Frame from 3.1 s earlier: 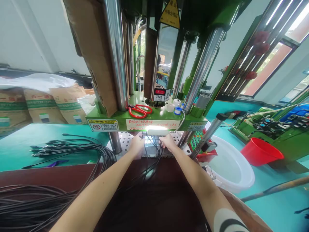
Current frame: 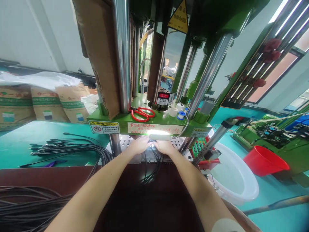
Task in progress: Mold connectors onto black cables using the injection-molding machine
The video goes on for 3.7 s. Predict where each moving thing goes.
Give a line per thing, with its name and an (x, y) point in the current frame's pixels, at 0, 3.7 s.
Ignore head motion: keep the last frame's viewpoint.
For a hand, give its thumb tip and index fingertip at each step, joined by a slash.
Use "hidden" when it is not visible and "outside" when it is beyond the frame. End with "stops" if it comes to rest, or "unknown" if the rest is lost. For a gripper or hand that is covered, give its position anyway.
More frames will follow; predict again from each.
small bunch of black cables: (152, 169) (147, 176)
right hand: (154, 142)/(155, 140) (202, 229)/(204, 215)

